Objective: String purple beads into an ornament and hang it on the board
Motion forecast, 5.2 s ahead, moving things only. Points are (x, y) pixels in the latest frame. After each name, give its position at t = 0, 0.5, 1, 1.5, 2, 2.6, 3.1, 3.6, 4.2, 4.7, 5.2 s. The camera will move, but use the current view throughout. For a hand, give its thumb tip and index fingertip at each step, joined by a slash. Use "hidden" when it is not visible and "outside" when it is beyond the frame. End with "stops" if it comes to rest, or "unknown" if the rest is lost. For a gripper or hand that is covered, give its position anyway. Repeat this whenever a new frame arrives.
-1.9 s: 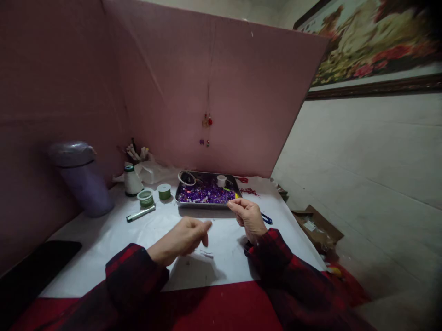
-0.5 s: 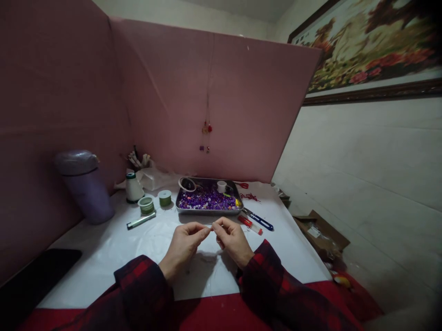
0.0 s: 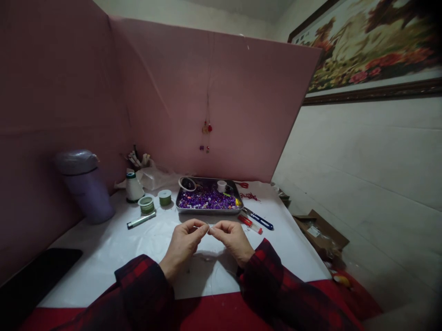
clear beading thread with strung purple beads: (209, 229) (212, 225) (214, 221) (215, 214) (212, 223) (211, 226) stops
handful of purple beads: hidden (190, 240) (194, 235) (197, 230) (195, 232) stops
left hand: (211, 224)/(207, 232) (202, 226)/(200, 227) (210, 215)/(208, 215) (209, 221)/(209, 217) (208, 220)/(209, 219) (207, 221)/(209, 220) (206, 222)/(208, 220) (206, 221)/(208, 222) (207, 223)/(204, 224) stops
right hand: (209, 228)/(211, 236) (215, 224)/(217, 231) (217, 222)/(217, 228) (219, 215)/(219, 220) (214, 222)/(217, 229) (214, 225)/(216, 231) stops

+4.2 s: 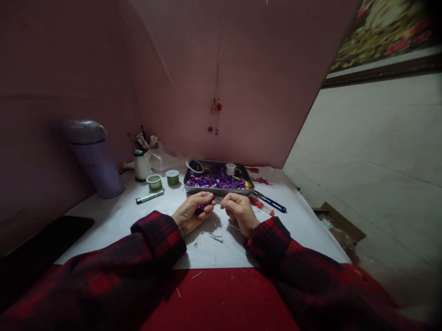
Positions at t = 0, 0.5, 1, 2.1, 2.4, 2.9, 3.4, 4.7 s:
left hand: (214, 199)/(212, 199) (215, 199)/(212, 199) (215, 199)/(212, 199) (215, 199)/(214, 200) (214, 198)/(213, 199) (216, 199)/(214, 200) (218, 201)/(214, 203) (204, 200)/(203, 196)

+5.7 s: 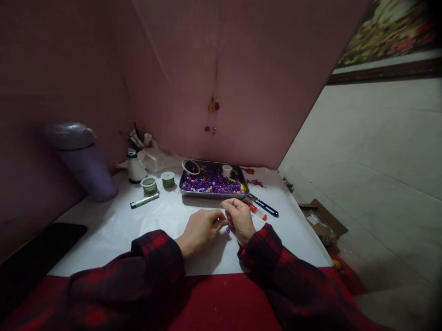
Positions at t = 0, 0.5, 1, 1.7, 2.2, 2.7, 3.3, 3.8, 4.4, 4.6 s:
clear beading thread with strung purple beads: (227, 229) (225, 215) (213, 213) (215, 217) (214, 217) (214, 218) (213, 217) (214, 222) (211, 219) (209, 213)
left hand: (227, 222)/(225, 226) (222, 214)/(222, 218) (206, 206)/(208, 204) (205, 205)/(208, 206) (207, 206)/(208, 210) (208, 205)/(207, 210) (212, 208)/(209, 212) (213, 206)/(207, 210) (211, 204)/(205, 210) (206, 204)/(203, 207)
right hand: (222, 202)/(225, 206) (224, 200)/(227, 205) (215, 210)/(218, 215) (216, 214)/(218, 218) (214, 215)/(218, 220) (215, 215)/(218, 219) (213, 215)/(217, 219) (216, 208)/(215, 216) (212, 210)/(213, 217) (214, 209)/(212, 213)

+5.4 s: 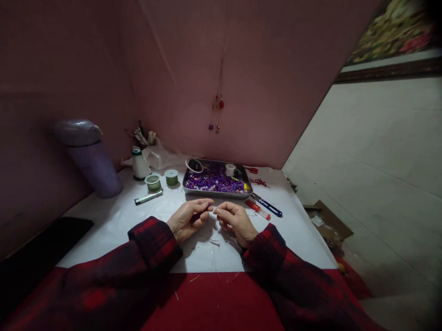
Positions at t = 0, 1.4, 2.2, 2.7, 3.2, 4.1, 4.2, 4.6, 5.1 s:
clear beading thread with strung purple beads: (215, 211) (217, 217) (217, 217) (216, 216) (219, 219) (221, 225) (222, 228) (221, 228) (218, 225)
left hand: (209, 205)/(212, 202) (213, 207)/(212, 208) (214, 207)/(212, 210) (217, 210)/(213, 212) (219, 201)/(210, 210) (216, 199)/(207, 208) (212, 197)/(203, 207) (210, 196)/(205, 207) (218, 206)/(211, 212)
right hand: (215, 209)/(217, 214) (218, 213)/(221, 218) (219, 214)/(221, 218) (217, 213)/(220, 218) (221, 202)/(217, 213) (216, 208)/(219, 213) stops

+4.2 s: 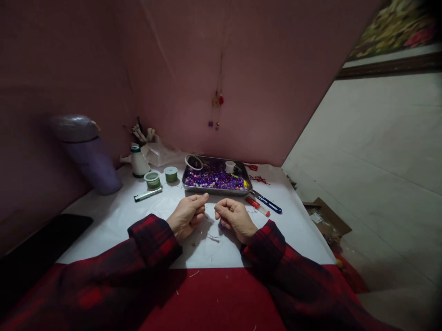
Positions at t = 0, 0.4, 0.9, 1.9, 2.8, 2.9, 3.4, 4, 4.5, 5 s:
left hand: (211, 194)/(202, 204) (209, 193)/(204, 204) (218, 202)/(211, 208) (211, 200)/(215, 202) (213, 204)/(212, 205) (213, 204)/(212, 205) (213, 204)/(211, 205) (216, 204)/(210, 209) (218, 198)/(209, 208) (216, 198)/(211, 203)
right hand: (215, 205)/(219, 210) (214, 205)/(218, 210) (215, 207)/(218, 209) (215, 205)/(219, 211) (217, 207)/(222, 212) (217, 207)/(222, 212) (217, 207)/(221, 212) (215, 207)/(221, 214) (217, 203)/(216, 209) (223, 197)/(224, 205)

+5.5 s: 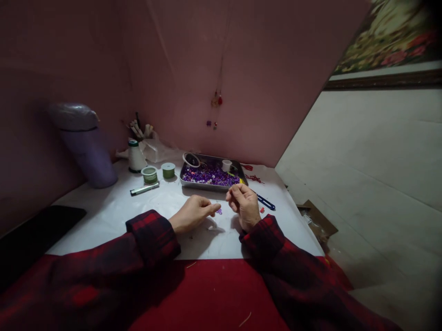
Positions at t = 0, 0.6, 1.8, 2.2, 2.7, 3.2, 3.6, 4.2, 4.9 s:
left hand: (221, 206)/(214, 217) (205, 217)/(206, 214) (215, 194)/(216, 198) (226, 206)/(229, 205) (228, 203)/(226, 209) (213, 200)/(213, 199) stops
right hand: (233, 185)/(232, 192) (246, 182)/(244, 189) (234, 188)/(234, 194) (230, 190)/(229, 197) (228, 190)/(225, 194) (225, 191)/(224, 201) (221, 195)/(222, 200) (221, 202)/(215, 199) (221, 201)/(220, 205)

